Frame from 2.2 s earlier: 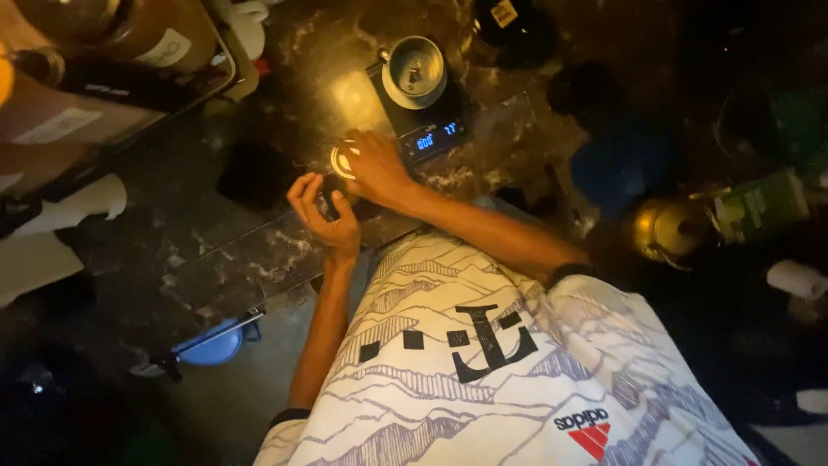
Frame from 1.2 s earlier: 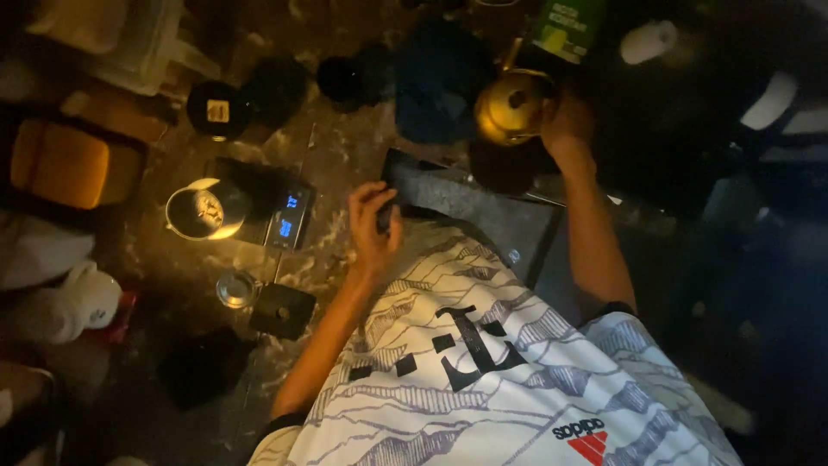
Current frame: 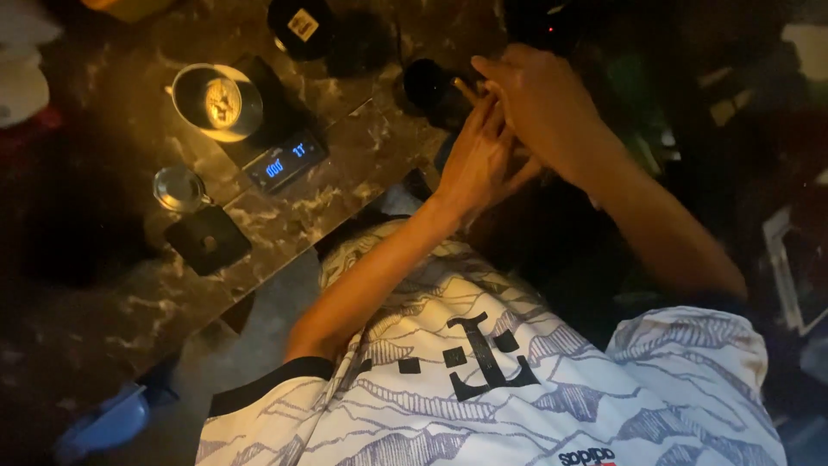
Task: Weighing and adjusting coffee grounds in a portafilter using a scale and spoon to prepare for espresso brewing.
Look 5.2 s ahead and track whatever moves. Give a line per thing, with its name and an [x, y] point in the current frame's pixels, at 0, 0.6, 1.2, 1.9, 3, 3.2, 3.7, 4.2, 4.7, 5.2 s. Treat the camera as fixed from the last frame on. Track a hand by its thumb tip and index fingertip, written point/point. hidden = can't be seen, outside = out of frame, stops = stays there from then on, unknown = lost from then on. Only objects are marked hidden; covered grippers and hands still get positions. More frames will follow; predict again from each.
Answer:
gold kettle: [560, 135] [534, 47] [528, 27] [531, 36] [504, 152] [484, 158] [461, 164] [452, 168] [441, 178] [440, 177]
left hand: [544, 161]/[528, 101] [523, 129]/[499, 91] [521, 134]/[502, 104] [524, 139]/[512, 116] [355, 176]/[326, 147] [352, 170]/[314, 143] [358, 167]/[317, 141] [351, 166]/[311, 141] [357, 170]/[313, 141] [354, 172]/[312, 143]
right hand: [502, 93]/[476, 62] [450, 76]/[437, 69] [440, 78]/[445, 85] [455, 90]/[456, 92] [539, 137]/[541, 119] [522, 144]/[519, 124] [490, 154]/[485, 138] [476, 160]/[473, 145] [460, 172]/[455, 157] [455, 175]/[451, 162]

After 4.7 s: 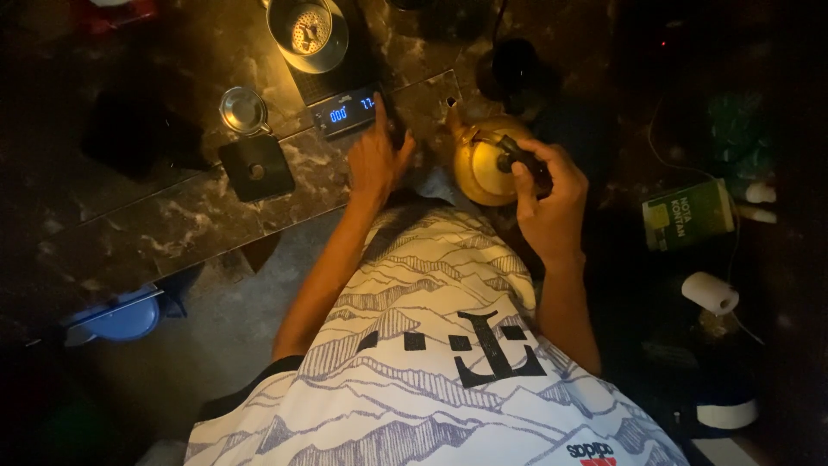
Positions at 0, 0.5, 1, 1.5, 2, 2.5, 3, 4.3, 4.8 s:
gold kettle: [494, 163] [493, 162] [485, 158] [551, 180] [576, 242] [586, 235] [595, 237] stops
black gooseneck pouring pot: [515, 63] [515, 63] [515, 63] [515, 63] [515, 63] [515, 63] [515, 63] outside outside
left hand: [410, 136]/[376, 95] [406, 138]/[374, 98] [403, 138]/[378, 103] [481, 153]/[464, 157] [529, 210]/[514, 208] [510, 193]/[506, 187] [437, 177]/[437, 156] [383, 115]/[351, 31] [378, 105]/[335, 26]
right hand: [519, 159]/[519, 141] [513, 161]/[514, 145] [503, 158]/[500, 142] [605, 183]/[605, 164] [647, 265]/[653, 251] [661, 203]/[677, 188] [508, 95]/[521, 98] outside/[429, 20] outside/[414, 1]

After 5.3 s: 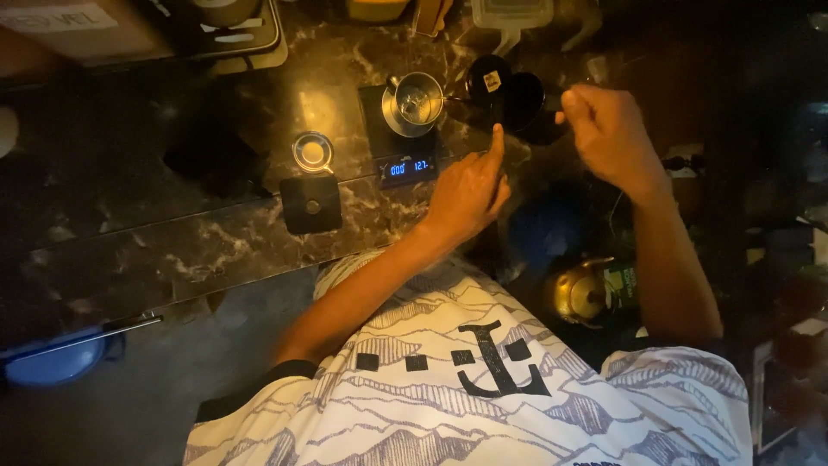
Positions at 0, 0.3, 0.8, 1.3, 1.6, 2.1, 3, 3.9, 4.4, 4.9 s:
black gooseneck pouring pot: [515, 101] [509, 104] [505, 92] [510, 100] [497, 91] [512, 105] [507, 98] [484, 90] stops
left hand: [503, 180]/[500, 127] [501, 182]/[493, 130] [505, 175]/[494, 121] [515, 187]/[503, 134] [504, 181]/[485, 125] [511, 193]/[497, 134] [504, 187]/[493, 131] [500, 185]/[484, 123] stops
right hand: [563, 92]/[561, 129] [554, 95]/[575, 137] [555, 86]/[552, 117] [559, 91]/[557, 120] [540, 84]/[540, 116] [555, 99]/[552, 128] [551, 95]/[551, 122] [528, 78]/[537, 104] [525, 81]/[538, 104] [516, 80]/[534, 96]

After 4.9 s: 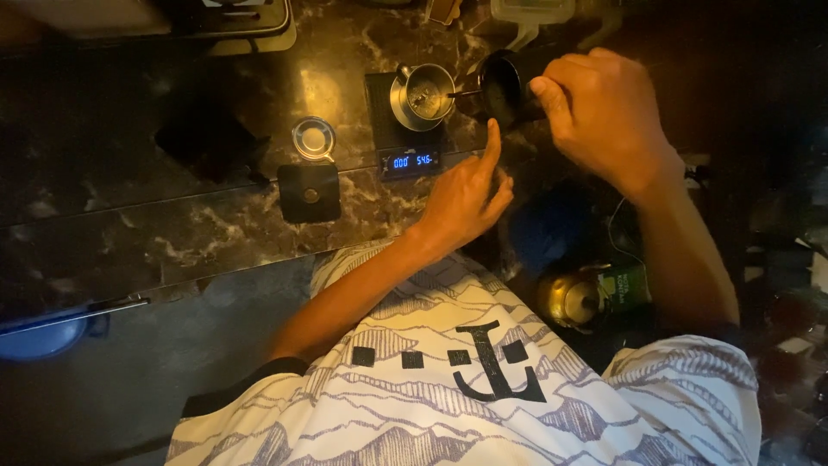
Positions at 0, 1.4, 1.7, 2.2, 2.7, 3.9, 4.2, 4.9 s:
black gooseneck pouring pot: [507, 88] [493, 66] [490, 70] [497, 93] [535, 141] [522, 153] stops
left hand: [510, 186]/[495, 120] [501, 176]/[476, 111] [501, 178]/[479, 116] [502, 183]/[479, 120] [510, 202]/[510, 150] [535, 246]/[534, 236] [530, 270]/[527, 267] [413, 204]/[414, 204]
right hand: [539, 82]/[555, 100] [491, 78]/[517, 89] [490, 90]/[516, 98] [524, 100]/[535, 121] [569, 165]/[549, 185] [528, 207]/[531, 198] [620, 299]/[622, 286] [469, 181]/[464, 171]

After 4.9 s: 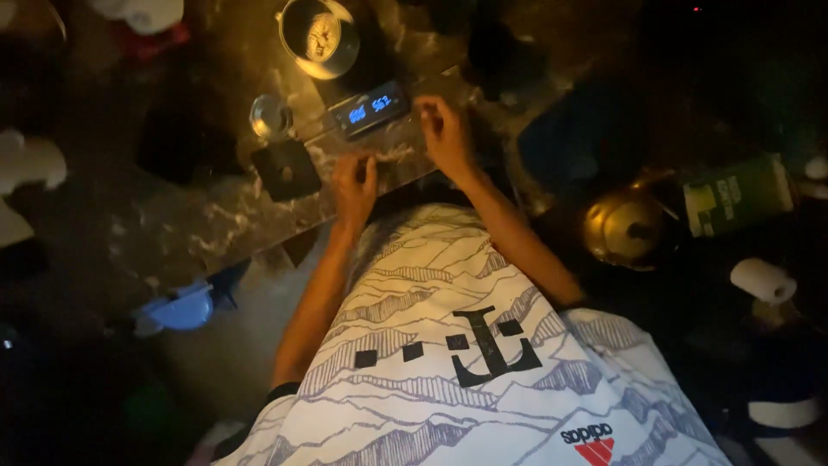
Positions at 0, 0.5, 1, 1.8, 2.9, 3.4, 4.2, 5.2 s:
black square coffee container: [179, 142] [179, 142] [179, 142] [179, 142] [179, 142] [186, 154] [179, 149] [294, 136]
left hand: [371, 158]/[372, 158] [358, 157]/[357, 159] [351, 160]/[352, 162] [338, 146]/[332, 146] [310, 173]/[299, 159] [222, 179]/[134, 186] [205, 178]/[105, 153] [318, 172]/[221, 126]
right hand: [426, 114]/[417, 104] [416, 125]/[410, 108] [410, 127]/[405, 107] [403, 126]/[396, 104] [396, 132]/[393, 106] [200, 161]/[204, 124] [165, 174]/[160, 173] [454, 16]/[462, 8]

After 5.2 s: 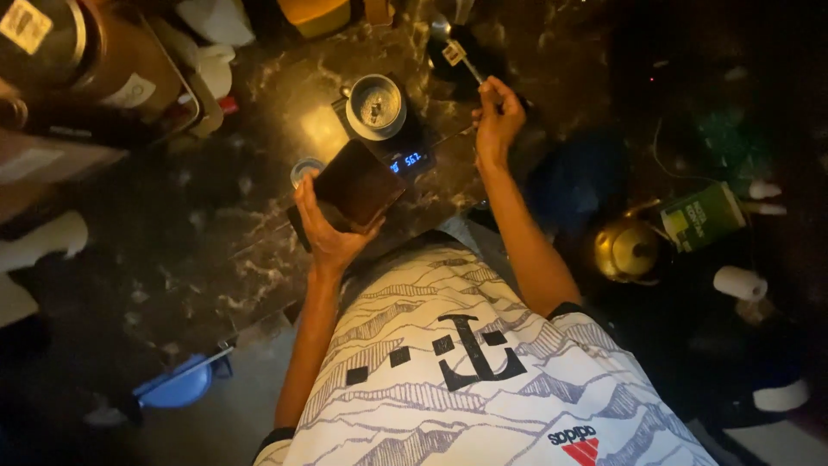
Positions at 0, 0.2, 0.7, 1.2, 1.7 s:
black square coffee container: [356, 185] [344, 189] [269, 207] [213, 249] [217, 277]
black square lid: [300, 227] [302, 227] [308, 230] [314, 232] [262, 209]
left hand: [383, 215]/[306, 179] [374, 220]/[290, 184] [313, 227]/[213, 216] [262, 257]/[157, 264] [261, 291]/[169, 282]
right hand: [486, 84]/[489, 78] [484, 80]/[487, 76] [416, 156]/[431, 139] [330, 255]/[296, 214] [265, 250]/[240, 186]

